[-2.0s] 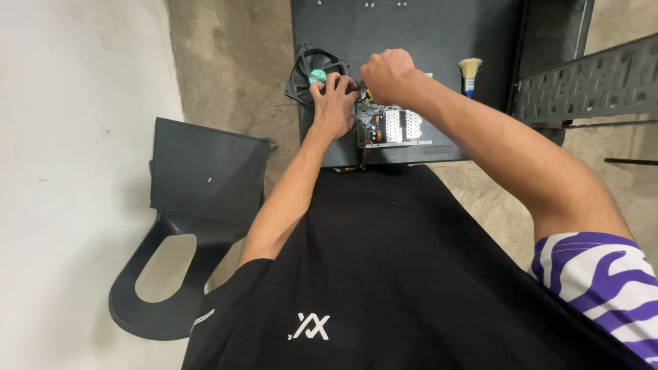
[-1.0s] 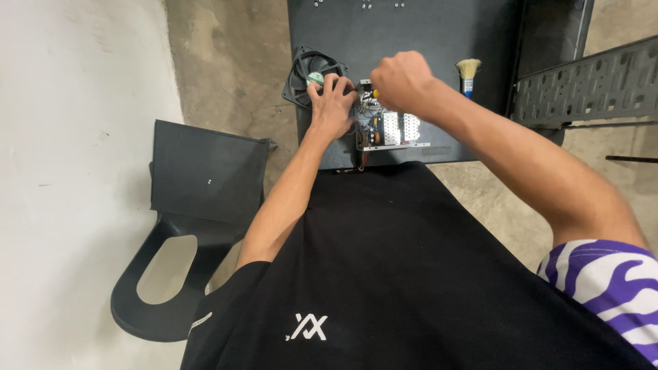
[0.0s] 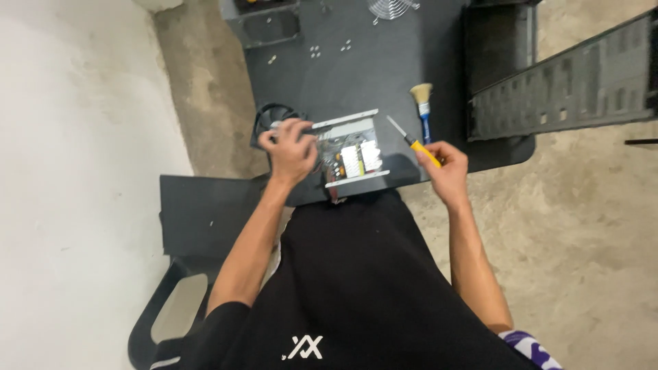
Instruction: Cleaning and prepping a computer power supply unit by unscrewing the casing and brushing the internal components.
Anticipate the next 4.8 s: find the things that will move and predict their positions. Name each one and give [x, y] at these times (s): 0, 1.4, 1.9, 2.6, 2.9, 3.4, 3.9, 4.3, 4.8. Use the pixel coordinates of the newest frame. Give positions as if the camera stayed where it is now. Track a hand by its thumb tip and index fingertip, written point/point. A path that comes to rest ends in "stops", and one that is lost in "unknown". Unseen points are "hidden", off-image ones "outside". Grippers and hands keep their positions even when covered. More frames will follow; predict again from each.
yellow-handled screwdriver: [416, 146] [443, 125] [409, 156] [411, 165] [406, 152] [396, 141] [393, 136] [391, 135] [382, 124]
small silver screw: hidden [381, 95] [360, 125] [379, 141] [382, 133] hidden hidden hidden hidden
left hand: [310, 144]/[313, 143] [370, 94]/[376, 95] [352, 124]/[359, 125] [378, 141]/[378, 139] [372, 138]/[381, 136] [371, 143]/[376, 136] [373, 138]/[377, 136] [368, 140]/[376, 138] [353, 143]/[368, 133]
right hand: [417, 151]/[421, 150] [441, 134]/[445, 117] [413, 162]/[413, 149] [417, 169]/[413, 162] [409, 158]/[409, 150] [397, 146]/[397, 140] [396, 140]/[396, 135] [393, 139]/[393, 132] [396, 117]/[396, 120]

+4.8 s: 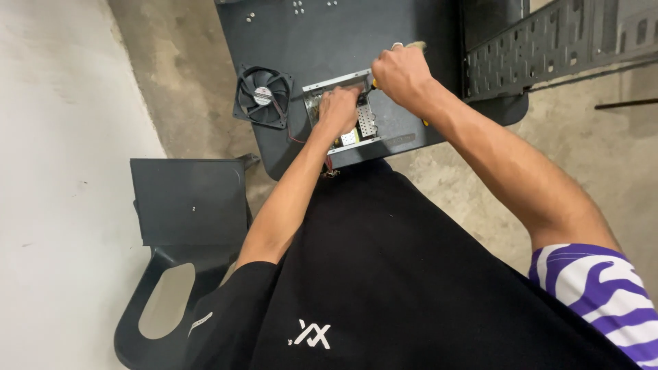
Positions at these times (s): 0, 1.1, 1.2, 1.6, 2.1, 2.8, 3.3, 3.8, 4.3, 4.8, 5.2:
left hand: [342, 107]/[357, 96] [344, 109]/[360, 98] [342, 113]/[355, 106] [344, 112]/[354, 106] [344, 117]/[365, 96] [346, 114]/[358, 105] [344, 108]/[358, 98] [367, 90]/[364, 97] [378, 85]/[369, 75] [380, 86]/[379, 50] [381, 85]/[380, 61]
right hand: [387, 76]/[388, 78] [375, 76]/[375, 86] [368, 109]/[367, 72] [367, 82]/[367, 88] [370, 78]/[372, 84] [376, 75]/[379, 85] [379, 86]/[373, 81] [382, 76]/[382, 83] [363, 74]/[385, 78] [368, 84]/[373, 69] [371, 84]/[372, 63]

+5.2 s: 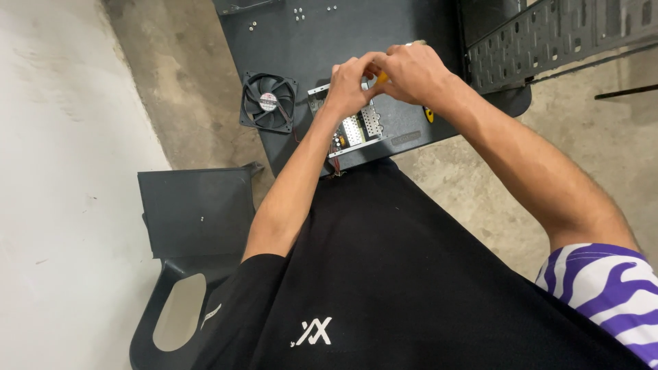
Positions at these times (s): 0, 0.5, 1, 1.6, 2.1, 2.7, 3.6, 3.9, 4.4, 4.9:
yellow-handled screwdriver: [381, 77] [378, 88] [376, 82] [376, 85] [330, 99] [320, 103] [422, 137] [454, 170] [424, 110] [356, 140]
small silver screw: hidden hidden hidden hidden hidden hidden hidden hidden [363, 69] [302, 136]
left hand: [388, 87]/[386, 64] [360, 82]/[371, 60] [317, 163]/[306, 105] [324, 161]/[312, 98] [325, 160]/[302, 100] [324, 163]/[305, 99] [327, 19]/[326, 11] [331, 19]/[327, 11] [359, 68]/[359, 68] [296, 137]/[301, 131]
right hand: [377, 86]/[377, 66] [374, 88]/[382, 73] [391, 72]/[391, 76] [381, 85]/[394, 80] [330, 103]/[342, 93] [319, 106]/[330, 96] [428, 146]/[431, 139] [458, 177]/[459, 176] [431, 121]/[437, 102] [369, 145]/[363, 131]

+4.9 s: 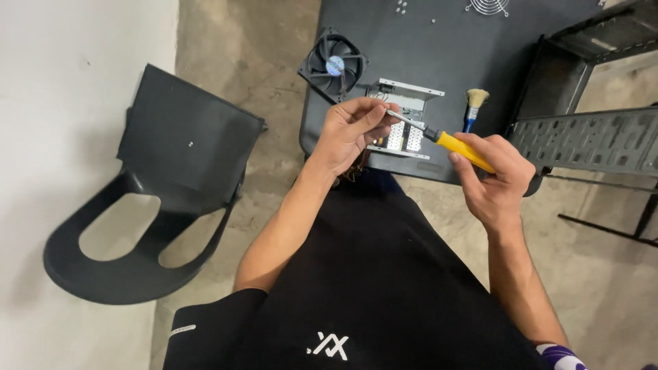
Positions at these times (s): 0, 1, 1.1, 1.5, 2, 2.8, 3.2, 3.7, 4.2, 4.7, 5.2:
yellow-handled screwdriver: [442, 139] [379, 149] [382, 151] [383, 153] [371, 146] [359, 144] hidden hidden hidden hidden hidden
small silver screw: [388, 110] [347, 136] [349, 137] [356, 138] hidden hidden hidden hidden hidden hidden hidden
left hand: [382, 108]/[388, 104] [343, 138]/[348, 133] [345, 136]/[348, 133] [354, 137]/[357, 134] [358, 139]/[355, 140] [350, 145]/[355, 147] [350, 147]/[355, 145] [354, 149]/[356, 142] [355, 152]/[353, 144] [356, 148]/[358, 140] [359, 143]/[355, 141]
right hand: [451, 149]/[455, 134] [387, 155]/[390, 145] [392, 158]/[393, 147] [386, 161]/[392, 153] [373, 148]/[380, 148] [367, 138]/[369, 146] [369, 138]/[370, 147] [365, 136]/[369, 144] [359, 139]/[371, 150] [359, 134]/[362, 135] [346, 159]/[362, 120]

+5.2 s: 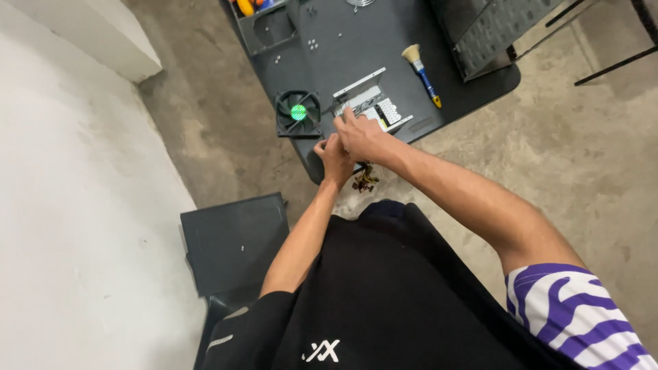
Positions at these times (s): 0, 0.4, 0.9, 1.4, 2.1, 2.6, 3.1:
yellow-handled screwdriver: hidden hidden [353, 148] [350, 140] [352, 130] [355, 126] [358, 123]
open metal power supply unit: [368, 107] [368, 107] [368, 107] [368, 107] [369, 100] [383, 109] [381, 107]
left hand: [354, 144]/[351, 145] [358, 137]/[355, 139] [363, 140]/[357, 129] [356, 137]/[353, 132] [359, 138]/[361, 108] [363, 141]/[360, 128] [368, 134]/[351, 113]
right hand: [354, 162]/[343, 126] [351, 129]/[350, 126] [350, 138]/[357, 133] [348, 130]/[348, 129] [362, 130]/[358, 123] [354, 129]/[361, 121] [354, 130]/[364, 123]

